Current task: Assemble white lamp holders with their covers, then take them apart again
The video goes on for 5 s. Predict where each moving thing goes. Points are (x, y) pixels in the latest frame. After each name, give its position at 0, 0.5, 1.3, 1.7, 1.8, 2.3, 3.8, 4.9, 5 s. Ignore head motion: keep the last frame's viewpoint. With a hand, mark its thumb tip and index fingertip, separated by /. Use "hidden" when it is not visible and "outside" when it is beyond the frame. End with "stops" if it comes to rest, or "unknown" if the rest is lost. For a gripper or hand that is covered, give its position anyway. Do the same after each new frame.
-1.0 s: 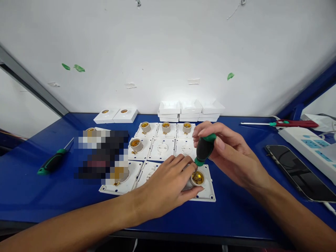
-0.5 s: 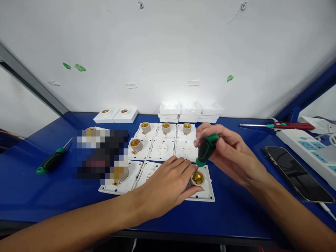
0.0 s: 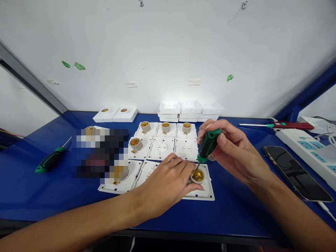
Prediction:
green and black screwdriver: (207, 148) (231, 122) (231, 121) (230, 122) (231, 122) (229, 121) (229, 122) (223, 128) (223, 128)
beige lamp socket with brass insert: (197, 177) (207, 178) (238, 172) (238, 171) (240, 171) (242, 170) (227, 167) (228, 171) (228, 171)
left hand: (205, 189)/(194, 173) (209, 185)/(204, 172) (226, 173)/(228, 161) (235, 175)/(232, 164) (238, 176)/(233, 164) (239, 176)/(234, 165) (217, 170)/(217, 162) (203, 176)/(198, 163) (198, 146)/(193, 139)
right hand: (217, 134)/(208, 131) (246, 101)/(241, 100) (243, 104)/(237, 105) (241, 105)/(236, 105) (242, 105)/(236, 106) (242, 105)/(235, 105) (241, 105)/(235, 105) (231, 107)/(224, 107) (228, 109)/(221, 108)

